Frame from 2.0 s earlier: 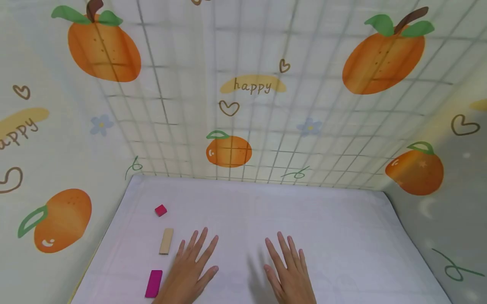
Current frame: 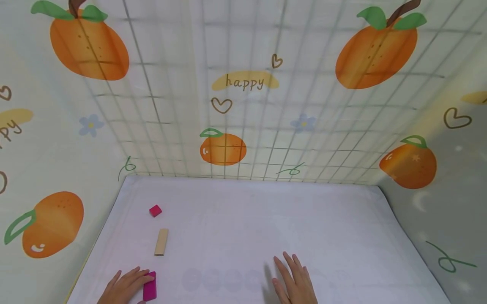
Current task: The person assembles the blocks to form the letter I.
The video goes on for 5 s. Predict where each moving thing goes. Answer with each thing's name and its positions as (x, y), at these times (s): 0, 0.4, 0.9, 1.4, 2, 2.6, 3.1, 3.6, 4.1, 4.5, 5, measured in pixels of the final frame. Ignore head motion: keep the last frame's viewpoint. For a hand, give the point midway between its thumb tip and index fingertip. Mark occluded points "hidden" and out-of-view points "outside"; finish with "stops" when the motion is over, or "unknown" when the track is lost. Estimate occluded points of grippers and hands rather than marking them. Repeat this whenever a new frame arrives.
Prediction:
magenta rectangular block: (150, 285) (152, 286) (178, 278) (221, 275) (245, 280) (250, 283) (252, 285) stops
left hand: (173, 286) (175, 286) (196, 278) (237, 275) (260, 279) (264, 281) (266, 284) (268, 286) (268, 287) (263, 281) (238, 264)
right hand: (288, 263) (288, 263) (287, 262) (284, 265) (275, 271) (271, 278) (270, 280) (270, 283) (270, 284) stops

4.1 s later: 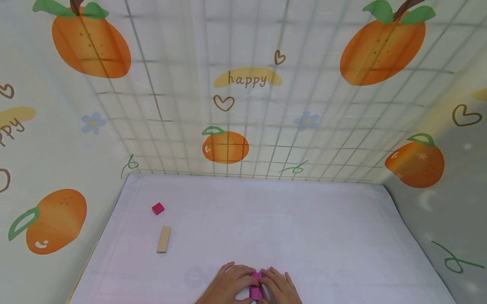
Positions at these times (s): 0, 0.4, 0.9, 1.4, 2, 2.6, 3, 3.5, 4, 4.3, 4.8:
natural wood rectangular block: (164, 240) (164, 240) (164, 240) (164, 240) (164, 240) (164, 240) (165, 240) (165, 239) (167, 239) (171, 240) (180, 240)
left hand: (271, 286) (266, 280) (241, 262) (214, 245) (187, 234) (178, 237) (182, 239) (183, 240) (185, 241) (189, 240) (197, 241)

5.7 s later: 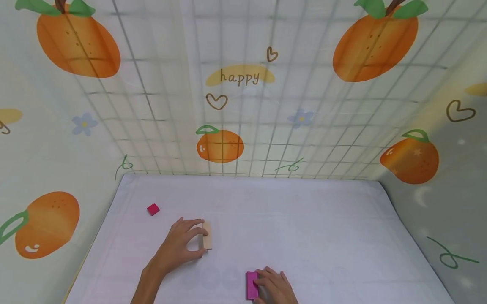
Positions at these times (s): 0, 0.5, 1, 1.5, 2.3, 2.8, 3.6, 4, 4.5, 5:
natural wood rectangular block: (207, 236) (231, 241) (246, 249) (251, 252) (251, 254) stops
left hand: (224, 238) (246, 244) (260, 252) (265, 255) stops
right hand: (268, 285) (268, 284) (268, 284) (269, 284) (269, 284) (269, 284) (269, 283) (267, 276) (266, 269) (266, 269)

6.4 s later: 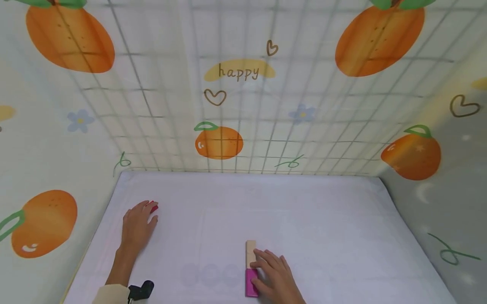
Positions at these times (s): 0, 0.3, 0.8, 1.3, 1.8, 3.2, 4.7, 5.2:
small red cube: (153, 208) (153, 208) (153, 207) (153, 207) (164, 202) (235, 210) (250, 229) (250, 231)
left hand: (176, 207) (173, 207) (172, 207) (173, 208) (184, 203) (250, 211) (264, 228) (263, 229)

